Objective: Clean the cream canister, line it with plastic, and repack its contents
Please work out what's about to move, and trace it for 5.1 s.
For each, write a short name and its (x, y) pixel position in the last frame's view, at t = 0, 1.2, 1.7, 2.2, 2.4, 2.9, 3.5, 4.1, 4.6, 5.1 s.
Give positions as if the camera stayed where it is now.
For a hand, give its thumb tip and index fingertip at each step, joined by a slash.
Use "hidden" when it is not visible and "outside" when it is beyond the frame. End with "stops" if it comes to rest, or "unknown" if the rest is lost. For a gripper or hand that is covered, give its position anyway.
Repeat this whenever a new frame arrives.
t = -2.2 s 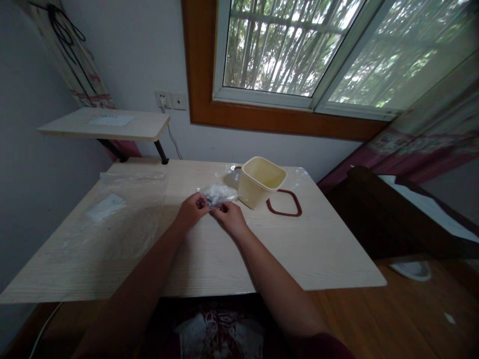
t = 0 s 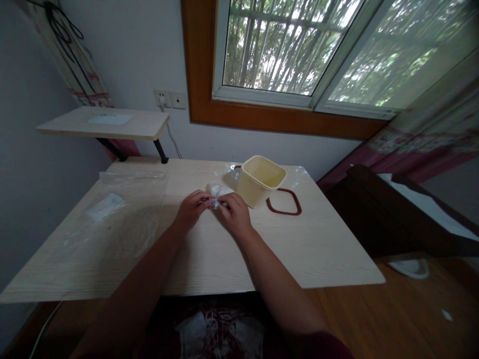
left hand: (212, 202)/(214, 199) (211, 201)/(211, 201) (203, 193)/(201, 195) (195, 187)/(193, 189) (194, 187)/(199, 184) (199, 190)/(212, 193) (192, 189)/(206, 189) (208, 201)/(207, 192) (198, 190)/(193, 193) unknown
right hand: (217, 204)/(217, 203) (210, 211)/(213, 205) (213, 207)/(214, 200) (216, 206)/(217, 207) (220, 203)/(219, 202) (212, 210)/(211, 209) (212, 211)/(211, 211) (214, 208)/(217, 206) (215, 207)/(216, 207) (217, 205)/(216, 210)

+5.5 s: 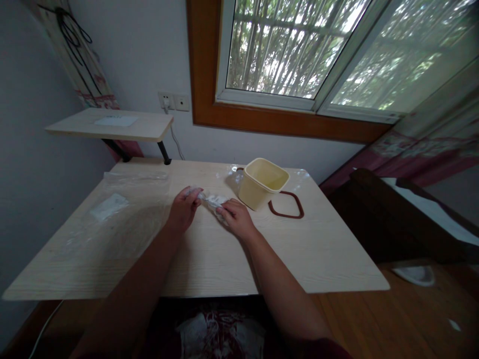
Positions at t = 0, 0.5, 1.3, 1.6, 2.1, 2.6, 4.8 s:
crumpled translucent plastic bag: (213, 203) (220, 206) (226, 210) (225, 210) (219, 200) (223, 202) hidden
left hand: (200, 190)/(200, 191) (196, 187)/(197, 183) (211, 199)/(209, 198) (205, 194)/(203, 195) (196, 188)/(194, 189) (198, 189)/(196, 191) (201, 194)/(201, 195)
right hand: (217, 209)/(218, 215) (229, 200)/(225, 206) (240, 191)/(233, 194) (240, 191)/(235, 192) (230, 197)/(235, 189) (234, 194)/(235, 188) unknown

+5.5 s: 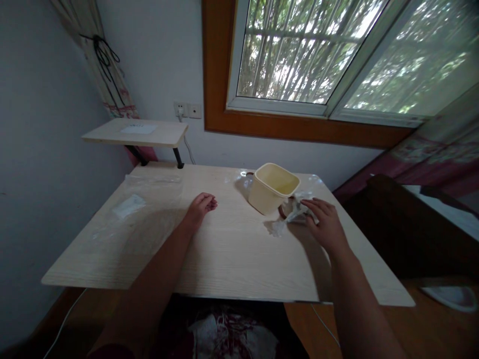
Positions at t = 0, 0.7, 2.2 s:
crumpled translucent plastic bag: (296, 212) (306, 210) (312, 215)
left hand: (213, 197)/(213, 198) (214, 197)/(214, 199) (206, 191)/(205, 192)
right hand: (307, 216)/(301, 202) (295, 217)/(295, 208) (262, 233)/(261, 236)

